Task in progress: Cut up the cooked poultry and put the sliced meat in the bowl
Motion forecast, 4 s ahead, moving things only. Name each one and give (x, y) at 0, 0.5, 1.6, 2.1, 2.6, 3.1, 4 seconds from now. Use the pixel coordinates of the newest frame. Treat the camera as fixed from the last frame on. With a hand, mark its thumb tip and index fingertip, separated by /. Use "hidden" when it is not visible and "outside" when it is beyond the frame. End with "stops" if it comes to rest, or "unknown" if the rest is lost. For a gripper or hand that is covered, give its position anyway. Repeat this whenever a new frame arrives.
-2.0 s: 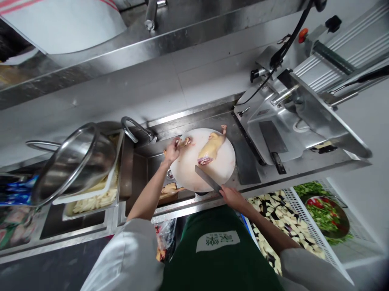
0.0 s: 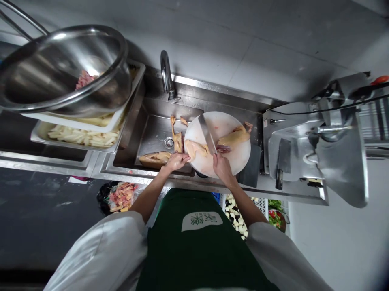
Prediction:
steel cleaver: (207, 136) (209, 153) (212, 145) (195, 141) (204, 133) (204, 132) (196, 131)
poultry wing piece: (196, 150) (193, 150) (194, 150) (191, 152) (194, 153) (194, 154) (191, 155)
right hand: (215, 156)/(215, 156) (216, 167)/(216, 168) (215, 160)/(215, 162) (201, 157)/(200, 158) (210, 151)/(210, 151) (207, 155)/(208, 155) (200, 152)/(200, 151)

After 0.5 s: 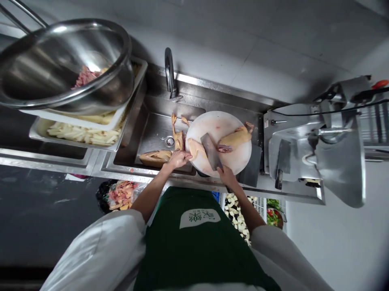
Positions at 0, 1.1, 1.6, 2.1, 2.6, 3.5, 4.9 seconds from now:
steel cleaver: (211, 152) (213, 144) (196, 140) (207, 133) (206, 131) (198, 130) hidden
poultry wing piece: (194, 149) (196, 149) (192, 151) (196, 152) (196, 153) (193, 155) (201, 156)
left hand: (191, 156)/(188, 162) (190, 157)/(187, 162) (190, 159)/(187, 163) (190, 161)/(187, 166) (190, 161)/(187, 165) (189, 163)/(185, 167) (193, 154)/(186, 153)
right hand: (218, 166)/(217, 167) (217, 159)/(216, 161) (202, 156)/(201, 157) (212, 150)/(212, 151) (210, 154)/(210, 154) (202, 151)/(202, 150) unknown

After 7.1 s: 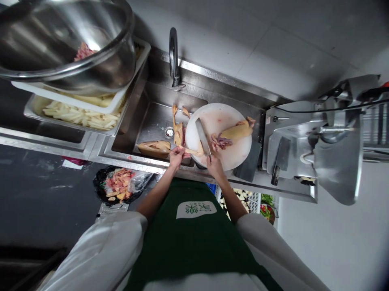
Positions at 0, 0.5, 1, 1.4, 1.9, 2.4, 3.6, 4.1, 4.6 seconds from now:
steel cleaver: (203, 138) (200, 129) (201, 133) (202, 136) (230, 130) (254, 158) (256, 160) (253, 158) (249, 155)
chopped poultry pieces: (216, 143) (216, 143) (216, 143) (216, 143) (216, 143) (216, 143) (214, 147) (153, 69) (96, 54)
left hand: (186, 147)/(182, 150) (187, 146)/(184, 149) (197, 138)/(192, 138) (194, 146)/(194, 146) (193, 158)/(191, 160) (193, 158)/(196, 156) (220, 149)/(217, 149) (145, 34)/(151, 59) outside

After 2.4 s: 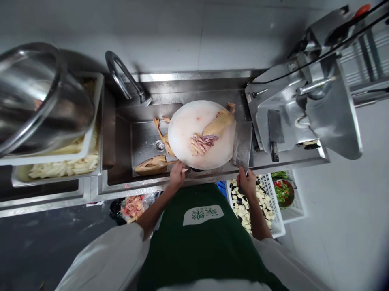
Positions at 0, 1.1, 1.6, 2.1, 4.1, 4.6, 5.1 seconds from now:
poultry leg quarter: (218, 124) (218, 124) (218, 124) (218, 124) (226, 129) (239, 120) (248, 122)
chopped poultry pieces: (198, 145) (202, 147) (94, 103) (29, 113) hidden hidden hidden
left hand: (185, 165)/(188, 161) (207, 146)/(204, 148) (53, 79)/(77, 99) outside (236, 116)/(234, 116) (238, 97)/(235, 98) (236, 78)/(227, 85)

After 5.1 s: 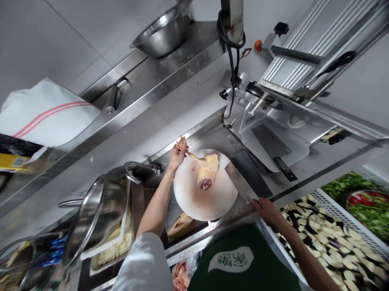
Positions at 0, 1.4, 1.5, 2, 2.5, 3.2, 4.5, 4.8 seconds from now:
steel cleaver: hidden (231, 188) (227, 198) (216, 199) (192, 198) (182, 199) stops
poultry leg quarter: (207, 171) (195, 174) (194, 174) (193, 176) (192, 177) (190, 179) stops

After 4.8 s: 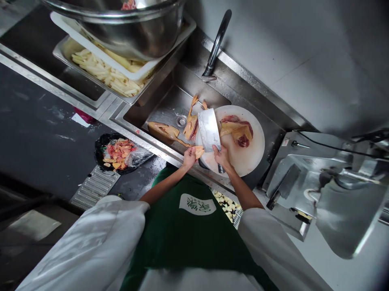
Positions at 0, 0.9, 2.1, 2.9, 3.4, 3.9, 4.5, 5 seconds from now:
steel cleaver: (209, 131) (211, 134) (224, 155) (215, 160) (215, 162) (214, 161) (215, 161) (212, 157)
left hand: (196, 145)/(198, 151) (196, 146)/(198, 151) (203, 149)/(203, 149) (202, 151)/(203, 152) (201, 151)/(201, 153) (200, 152)/(200, 153) (199, 153)/(199, 154) (198, 154)/(198, 155)
right hand: (213, 145)/(212, 147) (213, 148)/(212, 148) (229, 172)/(228, 174) (223, 175)/(225, 178) (223, 176)/(225, 179) (222, 174)/(225, 177) (223, 172)/(226, 174) (225, 171)/(228, 171)

